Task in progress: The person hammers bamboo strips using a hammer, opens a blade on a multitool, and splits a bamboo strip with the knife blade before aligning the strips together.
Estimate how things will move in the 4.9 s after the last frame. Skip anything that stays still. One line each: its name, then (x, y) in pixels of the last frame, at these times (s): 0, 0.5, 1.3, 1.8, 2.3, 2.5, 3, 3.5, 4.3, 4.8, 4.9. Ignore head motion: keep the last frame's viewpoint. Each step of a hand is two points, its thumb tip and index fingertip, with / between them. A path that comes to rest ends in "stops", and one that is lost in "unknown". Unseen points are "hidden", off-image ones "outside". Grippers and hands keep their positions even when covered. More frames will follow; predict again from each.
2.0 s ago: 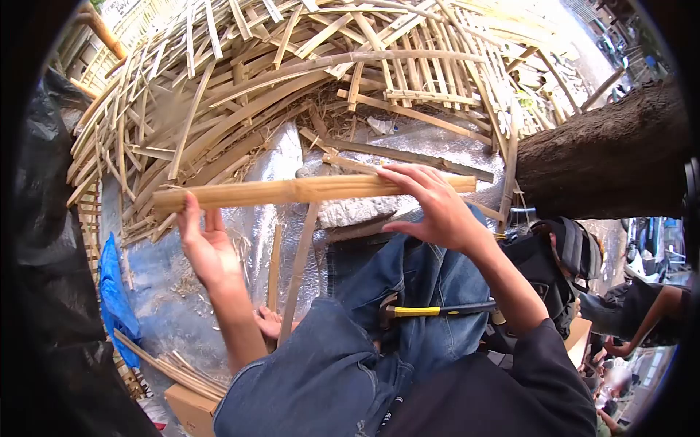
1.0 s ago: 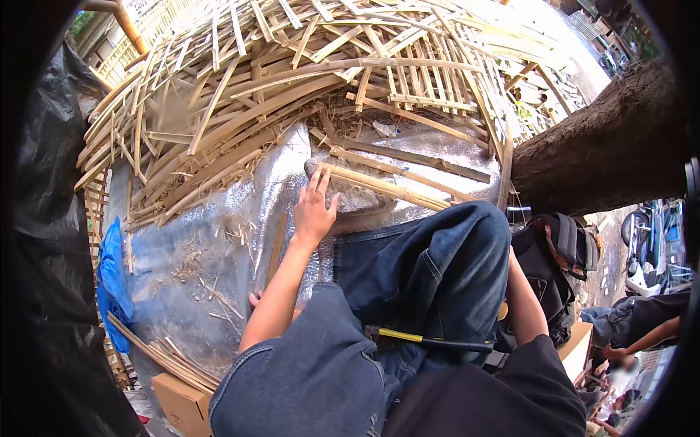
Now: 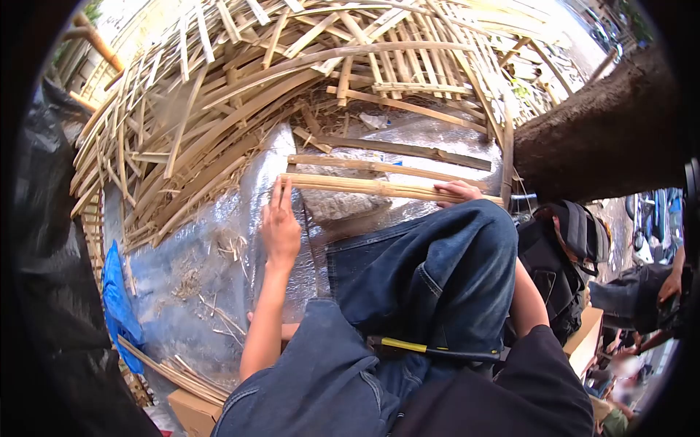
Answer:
black hammer-head multitool with folding blade: hidden hidden hidden hidden hidden hidden hidden (524, 298) (536, 274) (543, 258) (551, 247)
left hand: (286, 206)/(289, 177) (298, 205)/(295, 180) (294, 177)/(298, 202) (298, 178)/(302, 208) (296, 177)/(304, 209) (297, 178)/(304, 209) (296, 178)/(302, 208) (295, 178)/(302, 205) (280, 182)/(282, 199) (278, 203)/(281, 196) (327, 211)/(332, 206)
right hand: (439, 207)/(437, 185) (451, 204)/(445, 186) (451, 202)/(443, 182) (453, 200)/(447, 186) (454, 203)/(447, 188) (455, 205)/(447, 190) (494, 217)/(494, 199) (431, 335)/(426, 326) (510, 277)/(510, 265) (533, 272)/(543, 255) (534, 265)/(539, 249)

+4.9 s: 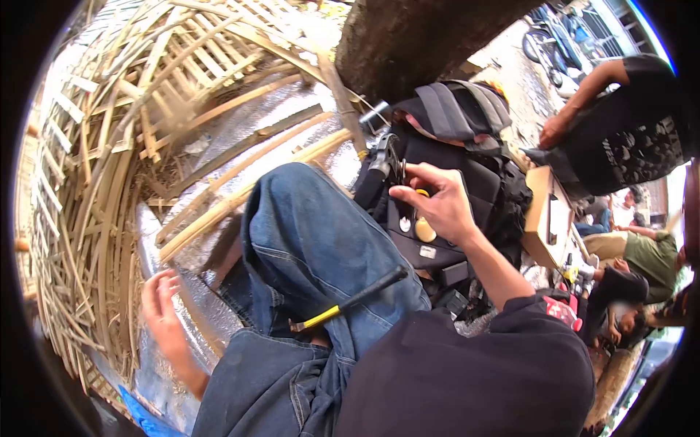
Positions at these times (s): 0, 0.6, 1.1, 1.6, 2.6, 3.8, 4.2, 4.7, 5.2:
black hammer-head multitool with folding blade: (392, 166) (206, 262) (201, 275) (193, 292) (191, 310) (185, 324) (196, 339) (198, 323) (186, 341)
left hand: (164, 282)/(169, 272) (267, 294)/(246, 255) (218, 292)/(200, 257) (198, 289)/(192, 267) (187, 311)/(173, 296) (174, 339)/(158, 320) (189, 365)/(171, 349) (189, 332)/(174, 316) (160, 360)/(158, 339)
right hand: (391, 194)/(391, 170) (216, 269)/(219, 250) (207, 249)/(203, 269) (225, 297)/(221, 279) (233, 312)/(237, 309) (217, 322)/(209, 307) (225, 328)/(224, 321) (233, 319)/(229, 313) (219, 350)/(210, 323)

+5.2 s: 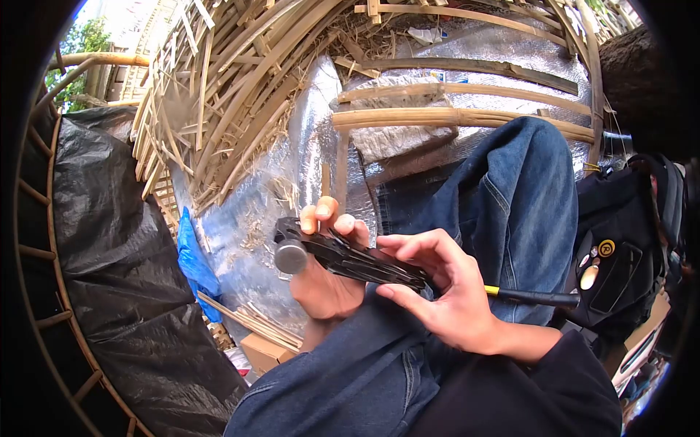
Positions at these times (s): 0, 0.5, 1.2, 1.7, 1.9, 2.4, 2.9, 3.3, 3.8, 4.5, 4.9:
black hammer-head multitool with folding blade: (345, 258) (346, 255) (346, 223) (337, 242) (328, 247) (338, 257) (343, 253) (351, 253) (352, 246) (331, 254) (343, 259)
left hand: (288, 268)/(299, 232) (280, 249)/(300, 222) (315, 190)/(320, 190) (298, 207)/(321, 206) (281, 214)/(305, 208) (304, 229)/(330, 224) (309, 217)/(334, 222) (336, 216)/(328, 220) (321, 214)/(319, 213) (285, 231)/(318, 214) (313, 238)/(325, 221)
right hand: (383, 291)/(393, 251) (381, 281)/(383, 238) (371, 233)/(365, 226) (371, 242)/(360, 240) (375, 262)/(373, 249) (380, 270)/(380, 267) (381, 266)/(379, 251) (378, 271)/(374, 251) (388, 244)/(386, 235) (372, 268)/(357, 244) (381, 275)/(369, 247)

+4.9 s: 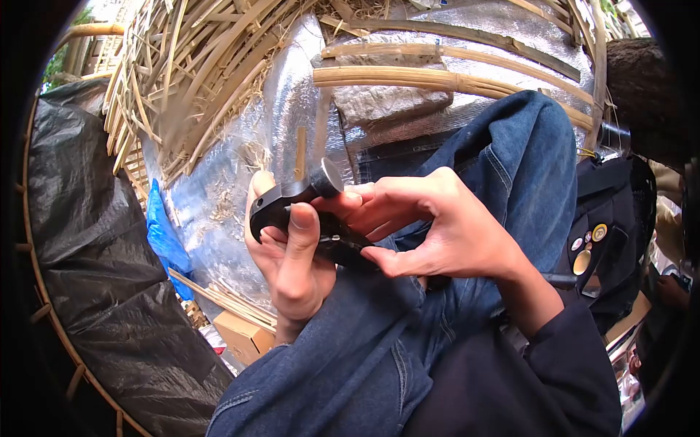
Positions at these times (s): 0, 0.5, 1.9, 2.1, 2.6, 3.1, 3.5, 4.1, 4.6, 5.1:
black hammer-head multitool with folding blade: (326, 235) (330, 234) (318, 217) (288, 216) (289, 232) (320, 226) (326, 223) (303, 213) (253, 210) (379, 228)
left hand: (288, 208)/(303, 185) (300, 204)/(295, 194) (275, 181)/(277, 166) (247, 184)/(255, 171) (232, 206)/(259, 181) (293, 196)/(286, 185) (295, 191)/(288, 181) (235, 184)/(253, 169) (187, 194)/(202, 192) (355, 246)/(347, 205)
right hand: (372, 255)/(358, 220) (369, 242)/(360, 217) (368, 221)/(358, 201) (375, 205)/(369, 198) (345, 244)/(332, 221) (359, 235)/(344, 215) (372, 227)/(363, 208) (399, 192)/(392, 191) (383, 221)/(374, 214) (522, 145)/(515, 135)

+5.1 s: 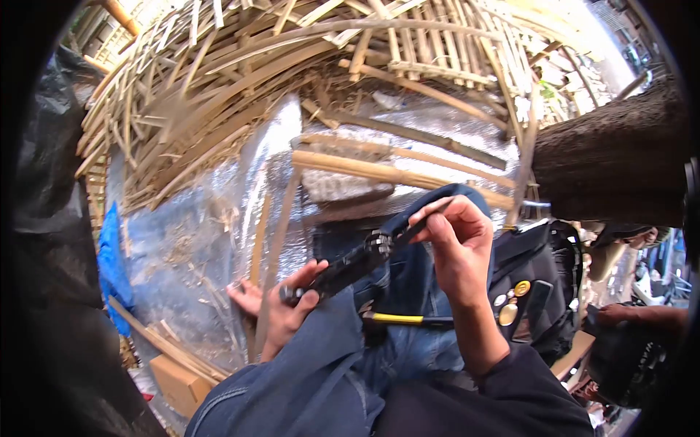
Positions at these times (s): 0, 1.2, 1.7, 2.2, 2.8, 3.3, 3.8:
wide bamboo strip: (400, 177) (400, 177) (404, 164) (465, 19) (367, 49) (361, 38) (363, 6)
black hammer-head multitool with folding blade: (339, 273) (408, 196) (514, 264) (640, 338) hidden hidden hidden
left hand: (314, 292)/(311, 261) (293, 216)/(288, 210) (334, 144)/(333, 146) unknown
right hand: (431, 219)/(428, 214) (404, 179)/(395, 182) (513, 248)/(497, 246) (648, 334)/(645, 294) unknown

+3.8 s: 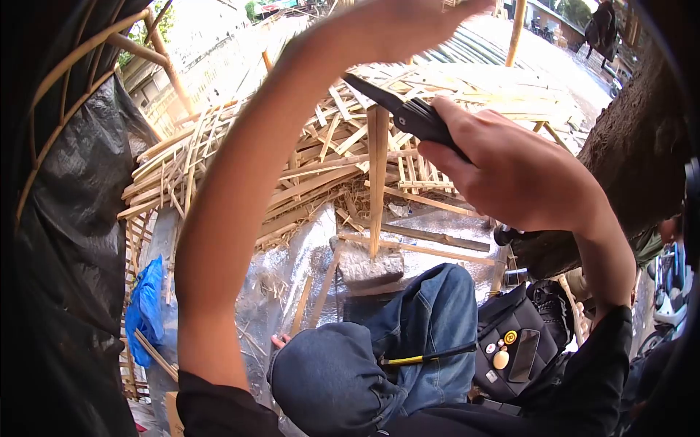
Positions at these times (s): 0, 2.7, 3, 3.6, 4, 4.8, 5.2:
wide bamboo strip: (376, 186) (378, 185) (385, 183) (386, 184) (392, 182) (388, 174) (383, 174)
black hammer-head multitool with folding blade: (435, 129) (422, 121) (422, 120) (434, 121) (440, 113) (430, 108) (435, 115)
left hand: (487, 10)/outside (464, 4)/outside (524, 20)/outside (546, 51)/(501, 22) (463, 17)/outside (350, 74)/(355, 65) (348, 77)/(351, 67)
right hand: (431, 152)/(440, 108) (425, 159)/(437, 136) (420, 145)/(435, 129) (439, 156)/(449, 141) (446, 137)/(455, 121) (448, 131)/(453, 115) (442, 126)/(447, 114)

